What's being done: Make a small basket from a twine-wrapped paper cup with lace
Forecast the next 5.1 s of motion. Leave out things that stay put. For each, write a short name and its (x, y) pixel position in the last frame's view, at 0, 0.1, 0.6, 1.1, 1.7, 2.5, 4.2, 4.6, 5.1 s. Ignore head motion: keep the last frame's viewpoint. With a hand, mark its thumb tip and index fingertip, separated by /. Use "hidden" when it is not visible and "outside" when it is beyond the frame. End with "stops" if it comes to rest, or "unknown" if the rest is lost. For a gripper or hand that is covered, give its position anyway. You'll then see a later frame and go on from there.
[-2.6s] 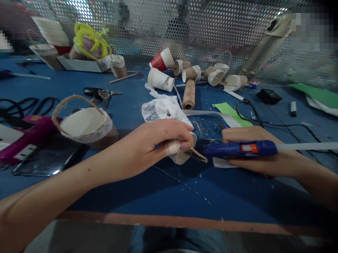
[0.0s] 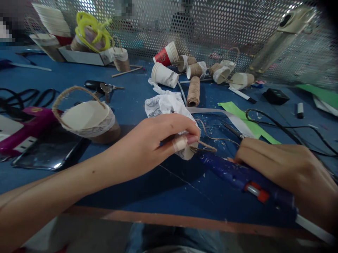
small twine-wrapped cup basket with lace and handle: (184, 146) (184, 146) (183, 146) (184, 146) (183, 146) (184, 146) (184, 142) (186, 143) (189, 151)
blue hot glue gun: (247, 180) (249, 180) (248, 181) (246, 182) (249, 183) (244, 180) hidden (278, 162) (269, 169)
left hand: (191, 140)/(196, 143) (192, 139)/(195, 141) (193, 139)/(196, 141) (191, 139)/(195, 142) (193, 138)/(196, 141) (192, 139)/(195, 142) (189, 132)/(194, 134) (190, 135)/(195, 136) (197, 145)/(200, 149)

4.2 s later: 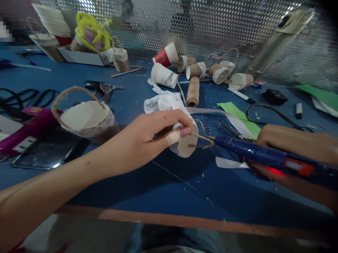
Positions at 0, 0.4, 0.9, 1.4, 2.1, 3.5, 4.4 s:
small twine-wrapped cup basket with lace and handle: (182, 142) (185, 143) (187, 151) (187, 153) stops
blue hot glue gun: hidden (276, 162) (267, 169) (265, 170) (259, 170) stops
left hand: (188, 132)/(193, 134) (188, 135)/(193, 136) (195, 144)/(198, 149) (194, 147)/(197, 152) (197, 149)/(198, 154) (195, 150)/(198, 156) (197, 152)/(201, 157)

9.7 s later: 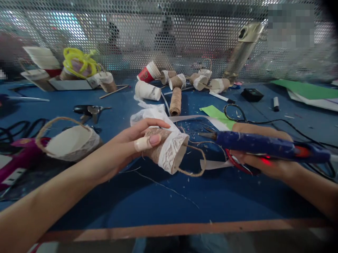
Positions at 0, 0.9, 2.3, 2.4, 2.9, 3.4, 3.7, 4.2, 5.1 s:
small twine-wrapped cup basket with lace and handle: (166, 148) (172, 149) (174, 148) (173, 148) (167, 147) (167, 154) stops
blue hot glue gun: (267, 147) (257, 135) (259, 141) (260, 141) (249, 158) (243, 168) stops
left hand: (165, 135)/(168, 130) (171, 152)/(171, 136) (171, 147)/(175, 135) (169, 144)/(174, 133) (161, 131)/(172, 128) (167, 138)/(172, 139) (166, 139)/(171, 140) stops
right hand: (230, 153)/(234, 154) (214, 153)/(222, 147) unknown

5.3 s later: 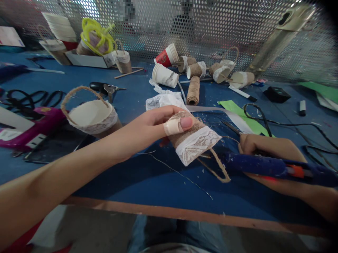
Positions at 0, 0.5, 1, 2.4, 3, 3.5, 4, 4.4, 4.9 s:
small twine-wrapped cup basket with lace and handle: (193, 138) (193, 138) (193, 136) (195, 141) (196, 141) (196, 140) (196, 141) (197, 144) (198, 142)
blue hot glue gun: (274, 167) (270, 167) (274, 168) (259, 175) (260, 174) (265, 174) (271, 173) (261, 176) (269, 171)
left hand: (196, 121)/(194, 127) (199, 120)/(194, 127) (198, 118)/(195, 126) (201, 126)/(198, 124) (203, 128)/(199, 123) (203, 125)/(199, 122) (204, 123)/(201, 121) (206, 129)/(203, 126) (204, 125)/(203, 122)
right hand: (241, 164)/(255, 164) (238, 165)/(248, 163) (238, 164)/(250, 162) (247, 169)/(243, 167) (250, 169)/(245, 167) (250, 171)/(249, 169) (251, 173)/(254, 167) (247, 173)/(250, 170) (250, 170)/(254, 166)

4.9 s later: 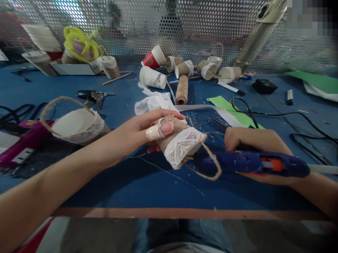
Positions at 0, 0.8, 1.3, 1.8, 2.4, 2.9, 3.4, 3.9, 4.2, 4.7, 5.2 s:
blue hot glue gun: (251, 163) (255, 163) (258, 165) (266, 165) (263, 168) (267, 171) (262, 172) (263, 176) (262, 176) (268, 180) (260, 178)
left hand: (180, 125)/(185, 122) (176, 121)/(183, 114) (176, 124)/(182, 113) (174, 123)/(183, 112) (172, 126)/(185, 112) (169, 124)/(185, 111) (173, 133)/(186, 115) (173, 132)/(188, 116) (173, 134)/(188, 118) (171, 127)/(185, 114) (176, 132)/(187, 119)
right hand: (235, 164)/(237, 160) (235, 163)/(238, 159) (236, 163)/(241, 161) (236, 161)/(244, 159) (236, 161)/(242, 161) (241, 159)/(245, 162) (231, 152)/(237, 158) (235, 156)/(242, 164) (236, 154)/(241, 166) (238, 155)/(245, 167) (233, 155)/(239, 167)

